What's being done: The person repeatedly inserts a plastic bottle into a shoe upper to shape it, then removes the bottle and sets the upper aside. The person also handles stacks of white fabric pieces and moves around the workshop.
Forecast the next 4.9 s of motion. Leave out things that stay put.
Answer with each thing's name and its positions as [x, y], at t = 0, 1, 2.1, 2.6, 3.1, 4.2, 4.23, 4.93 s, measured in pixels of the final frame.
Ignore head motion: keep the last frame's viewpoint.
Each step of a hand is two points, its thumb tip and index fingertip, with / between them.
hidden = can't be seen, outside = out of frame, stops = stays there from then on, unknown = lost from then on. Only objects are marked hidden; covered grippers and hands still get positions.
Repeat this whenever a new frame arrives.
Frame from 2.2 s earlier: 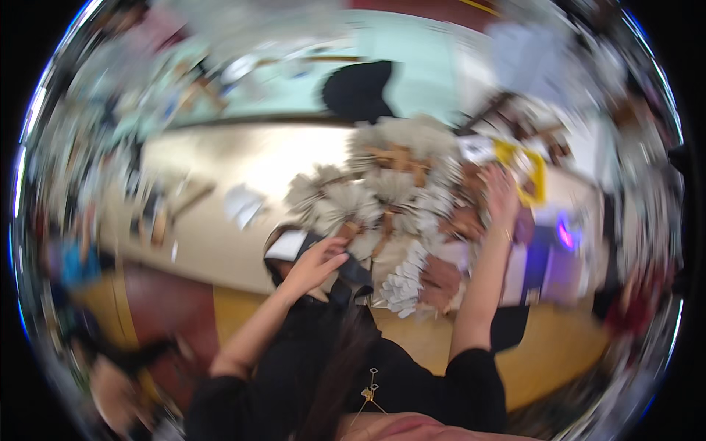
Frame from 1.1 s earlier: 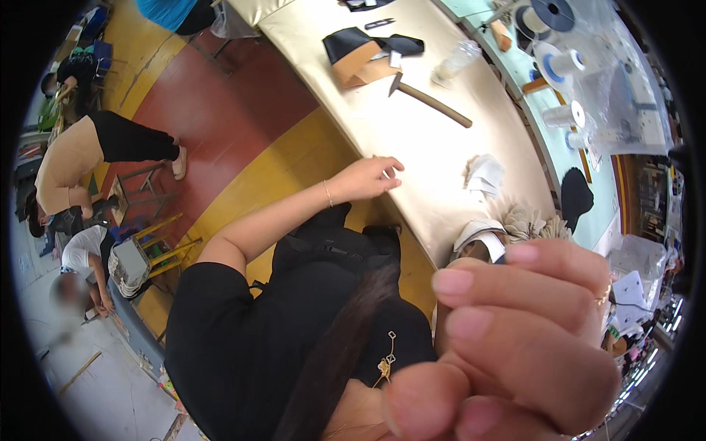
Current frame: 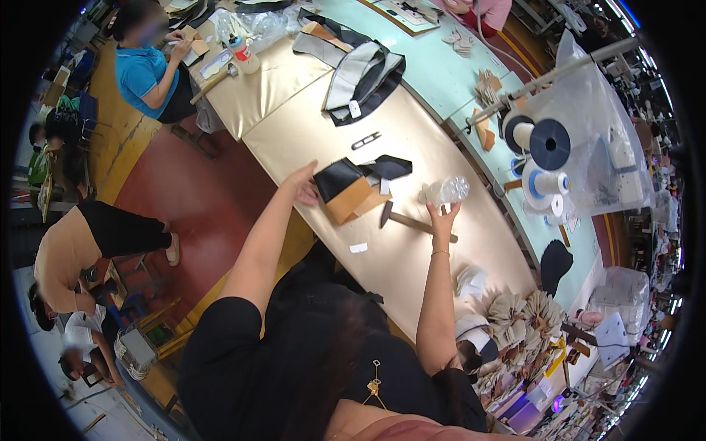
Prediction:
clear plastic bottle: [447, 192] [473, 176] [485, 210] [456, 185] [455, 189] [447, 225] [449, 223] [472, 172]
black and tan shoe upper with white lining: [353, 187] [388, 164] [402, 190] [403, 174] [404, 168] [410, 236] [410, 237] [405, 233]
left hand: [317, 161]/[314, 184] [359, 195]/[368, 170] [384, 158]/[408, 167] [375, 146]/[415, 160] [368, 126]/[421, 140] [398, 164]/[429, 195] [395, 161]/[430, 190] [398, 156]/[427, 183]
right hand: [428, 201]/[457, 196] [477, 188]/[467, 167] [463, 205]/[481, 186] [425, 190]/[454, 172] [425, 197]/[454, 177] [430, 211]/[452, 181] [430, 215]/[451, 180] [441, 176]/[470, 156]

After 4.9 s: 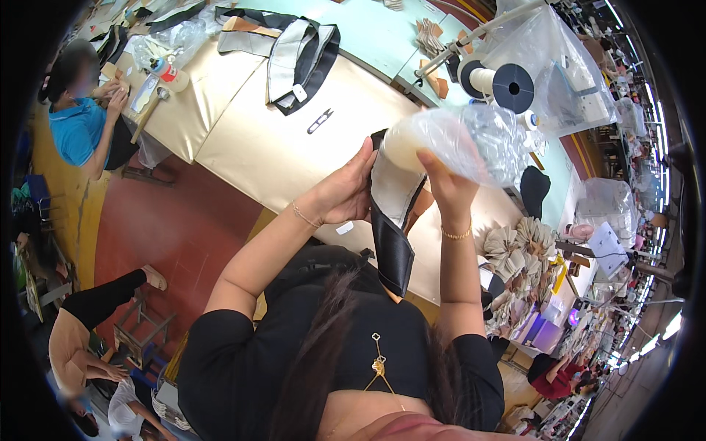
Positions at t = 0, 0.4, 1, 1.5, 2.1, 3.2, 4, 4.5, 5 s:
clear plastic bottle: [455, 144] [452, 158] [450, 144] [450, 151] [430, 147] [450, 174] [414, 235] [396, 229] [396, 239]
black and tan shoe upper with white lining: [392, 207] [390, 191] [382, 165] [384, 156] [372, 132] [230, 111] stops
left hand: [368, 138]/[401, 154] [370, 136]/[402, 153] [367, 128]/[400, 140] [360, 126]/[398, 135] [348, 113]/[386, 119] [200, 134]/[217, 127] [244, 143]/[252, 147] [266, 137]/[263, 146] [288, 160]/[272, 159]
right hand: [417, 148]/[442, 121] [421, 155]/[451, 123] [415, 160]/[439, 132] [424, 153]/[444, 134] [416, 152]/[427, 135] [439, 176]/[446, 167] [426, 232]/[413, 226] [408, 229]/[397, 223] [405, 233]/[399, 227]

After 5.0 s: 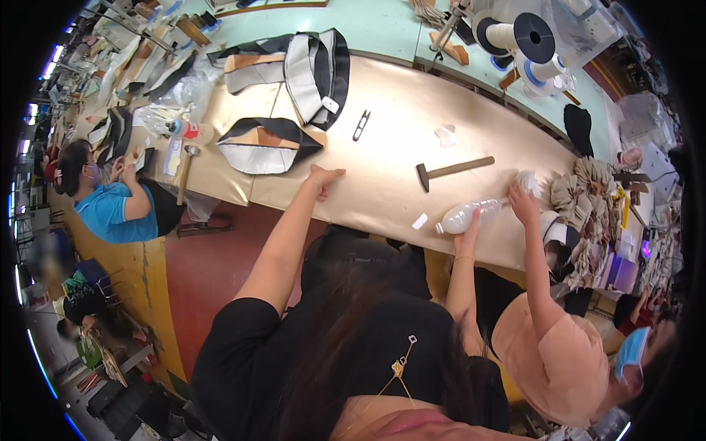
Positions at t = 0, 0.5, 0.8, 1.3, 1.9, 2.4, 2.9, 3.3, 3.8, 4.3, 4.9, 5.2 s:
left hand: [341, 171]/[324, 175] [337, 187]/[330, 183] [339, 193]/[330, 184] [342, 194]/[327, 183] [347, 194]/[324, 192] [348, 194]/[322, 194] [346, 193]/[322, 193] [346, 192]/[323, 193] [345, 194]/[319, 193] [343, 191]/[319, 192] [344, 190]/[323, 194] [345, 190]/[325, 195]

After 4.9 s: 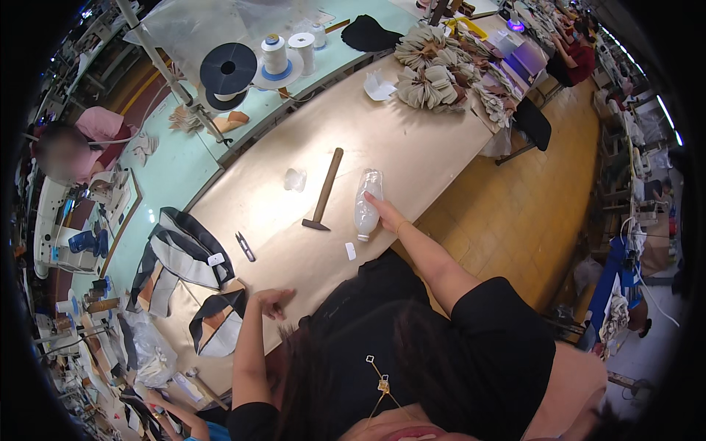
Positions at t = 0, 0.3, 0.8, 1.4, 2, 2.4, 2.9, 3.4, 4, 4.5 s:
clear plastic bottle: [368, 204] [370, 202] [370, 202] [378, 195] [378, 190] stops
black and tan shoe upper with white lining: [217, 322] [217, 322] [217, 322] [217, 322] [217, 322] [217, 322] [232, 330] [231, 338] stops
tagged bundle of black and grey uppers: [191, 249] [191, 249] [191, 249] [191, 249] [191, 249] [191, 249] [191, 249] [191, 249] [193, 247] [171, 322]
left hand: [292, 290]/[286, 307] [292, 290]/[287, 306] [294, 288]/[286, 304] [299, 281]/[286, 295] [296, 284]/[287, 287] [241, 351]/[244, 348] [250, 350]/[251, 346] [214, 283]/[210, 294] [227, 256]/[224, 262] [147, 337]/[149, 336]
right hand: [367, 193]/[363, 197] [368, 192]/[363, 196] [370, 191]/[365, 195] [376, 183]/[370, 189] stops

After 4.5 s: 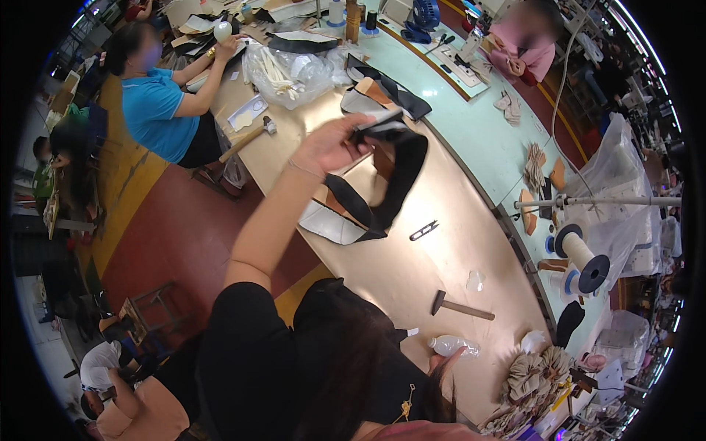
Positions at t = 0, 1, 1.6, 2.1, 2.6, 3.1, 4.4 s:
clear plastic bottle: [455, 347] [454, 345] [452, 347] [449, 350] [427, 371] [360, 433] outside
tagged bundle of black and grey uppers: [386, 160] [313, 128] stops
black thread snips: [424, 230] [424, 230] [424, 230] [424, 230] [422, 219] [452, 283] [522, 432]
left hand: [371, 118]/[369, 119] [407, 215]/[404, 201] [382, 299]/[411, 263] [392, 293]/[408, 263] [409, 216]/[408, 213] [445, 277]/[448, 270] [519, 428]/[519, 428]
right hand: [467, 349]/[459, 339] [467, 348]/[458, 338] [464, 349]/[456, 339] [461, 353]/[452, 343] [436, 378]/[434, 366] [367, 435]/[361, 434] outside

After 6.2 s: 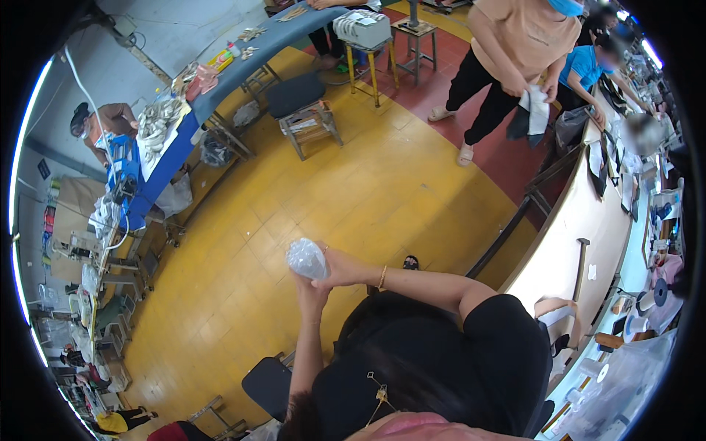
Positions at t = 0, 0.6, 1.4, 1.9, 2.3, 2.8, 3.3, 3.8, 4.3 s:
clear plastic bottle: [308, 260] [520, 210] [560, 340] [580, 351] [613, 334] [616, 328] [616, 332] [604, 343] [619, 343]
black shoe upper with wide tan flaps: [557, 329] [557, 329] [558, 323] [570, 314] [593, 303] [600, 302] [598, 307] [602, 305] [604, 304]
left hand: [330, 275]/[301, 257] [517, 227]/[523, 209] [558, 298]/[570, 291] [585, 300]/[574, 309] [607, 285]/[601, 300] [616, 287]/[609, 308] [617, 293]/[609, 315] [619, 293]/[610, 314] [622, 289]/[614, 309]
right hand: [313, 287]/[306, 250] [501, 214]/[513, 196] [563, 322]/[560, 337] [588, 354]/[577, 355] [616, 319]/[611, 336] [620, 317]/[617, 332] [624, 320]/[618, 338] [610, 326]/[607, 348] [622, 326]/[623, 349]

